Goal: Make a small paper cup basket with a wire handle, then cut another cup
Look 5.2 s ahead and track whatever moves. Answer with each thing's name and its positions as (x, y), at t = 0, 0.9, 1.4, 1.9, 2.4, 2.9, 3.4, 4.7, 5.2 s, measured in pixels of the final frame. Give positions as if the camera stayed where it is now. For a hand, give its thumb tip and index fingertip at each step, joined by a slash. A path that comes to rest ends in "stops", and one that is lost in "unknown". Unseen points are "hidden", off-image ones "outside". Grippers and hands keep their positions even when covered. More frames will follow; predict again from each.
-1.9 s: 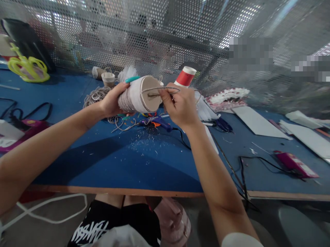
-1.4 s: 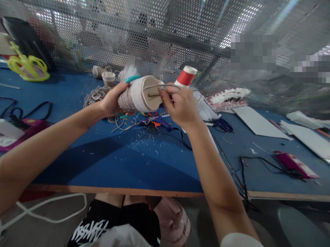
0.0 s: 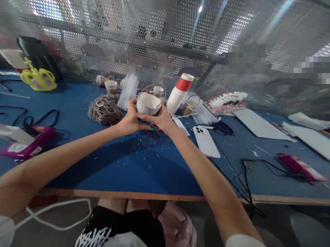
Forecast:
twine-wrapped paper cup basket: (148, 110) (137, 119) (137, 119) (137, 120) (138, 118) (142, 108) (128, 103) (145, 85) (135, 91)
right hand: (139, 116)/(144, 97) (132, 121)/(141, 98) (131, 120)/(140, 98) (133, 119)/(140, 97) (133, 120)/(149, 97) (145, 110)/(163, 97) (118, 151)/(114, 147) stops

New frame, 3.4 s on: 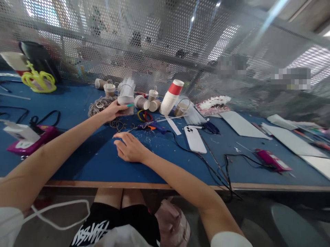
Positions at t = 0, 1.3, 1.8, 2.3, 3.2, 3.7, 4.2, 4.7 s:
twine-wrapped paper cup basket: (126, 104) (142, 89) (132, 94) stops
left hand: (129, 106)/(128, 102) (144, 95)/(140, 83) (134, 92)/(132, 92) (135, 91)/(134, 87) (104, 105)/(108, 99) (106, 111)/(108, 104) (105, 108)/(104, 101) (161, 100)/(162, 86)
right hand: (117, 147)/(114, 144) (116, 148)/(113, 146) (117, 148)/(113, 145) (116, 148)/(112, 146) (118, 152)/(115, 152) (118, 150)/(117, 150) (169, 88)/(182, 78) (167, 98)/(175, 94)

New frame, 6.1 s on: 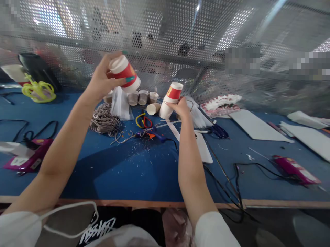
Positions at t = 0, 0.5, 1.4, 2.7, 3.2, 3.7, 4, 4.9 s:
red and white paper cup: (125, 74) (105, 59) (83, 47) (84, 53) (111, 80) (117, 74) (127, 79) (133, 100)
scissors with red and yellow handles: (144, 121) (144, 121) (144, 121) (144, 121) (144, 121) (146, 118) (151, 101) (159, 107)
blue glue gun with orange trigger: (153, 134) (153, 134) (150, 122) (164, 135) (164, 131) stops
left hand: (132, 80)/(125, 56) (112, 60)/(96, 48) (86, 49)/(76, 30) (90, 53)/(85, 40) (117, 87)/(116, 64) (116, 71)/(117, 69) (124, 79)/(123, 81) (138, 118)/(139, 102)

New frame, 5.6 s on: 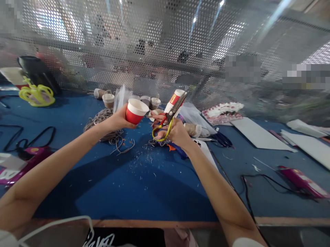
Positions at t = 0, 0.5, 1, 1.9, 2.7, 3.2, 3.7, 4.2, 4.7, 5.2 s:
red and white paper cup: (136, 112) (138, 128) (137, 130) (137, 130) (137, 130) (137, 130) (137, 130) (138, 123) (140, 123) (139, 127)
scissors with red and yellow handles: (168, 119) (167, 114) (156, 115) (149, 108) (149, 108) (150, 112) (162, 123) (172, 118) (162, 121) (162, 126)
left hand: (138, 127)/(139, 109) (135, 139)/(139, 126) (144, 124)/(142, 115) (133, 100)/(131, 102) (129, 98)/(131, 95) (131, 106)/(136, 104) (137, 108)/(132, 101) (141, 129)/(137, 115) (147, 132)/(148, 116) (147, 134)/(150, 121)
right hand: (152, 134)/(150, 118) (156, 120)/(160, 115) (145, 130)/(147, 119) (157, 112)/(152, 118) (162, 110)/(157, 122) (153, 128)/(149, 118) (150, 123)/(150, 124) (160, 116)/(162, 118) (162, 124)/(161, 119) (166, 126)/(162, 124)

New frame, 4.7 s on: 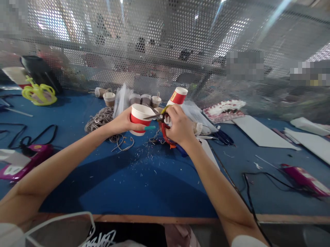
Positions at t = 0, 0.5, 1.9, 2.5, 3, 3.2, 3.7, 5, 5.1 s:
red and white paper cup: (140, 119) (140, 123) (137, 126) (138, 126) (136, 124) (137, 124) (138, 124) (139, 120) (139, 120)
scissors with red and yellow handles: (162, 119) (163, 123) (159, 127) stops
left hand: (148, 129)/(149, 113) (147, 131)/(151, 119) (146, 133)/(151, 123) (146, 134)/(149, 124) (145, 132)/(150, 122) (147, 133)/(150, 122) (146, 133)/(149, 122) (143, 132)/(142, 118) (143, 131)/(141, 117)
right hand: (163, 122)/(162, 117) (166, 123)/(163, 121) (160, 124)/(159, 124) (164, 122)/(161, 125) (154, 126)/(159, 118) (163, 123)/(160, 122) stops

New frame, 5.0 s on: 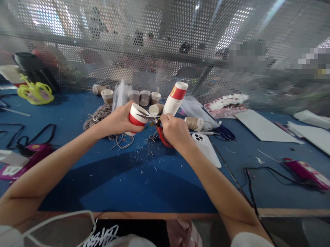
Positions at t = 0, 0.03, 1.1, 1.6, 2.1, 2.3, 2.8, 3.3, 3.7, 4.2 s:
right hand: (164, 120)/(161, 121) (163, 121)/(160, 121) (160, 123)/(159, 122) (165, 121)/(160, 121) (160, 123)/(159, 118) (154, 127)/(160, 121) (165, 122)/(161, 122) (160, 123)/(160, 121) (162, 122)/(161, 123) (154, 128)/(159, 122)

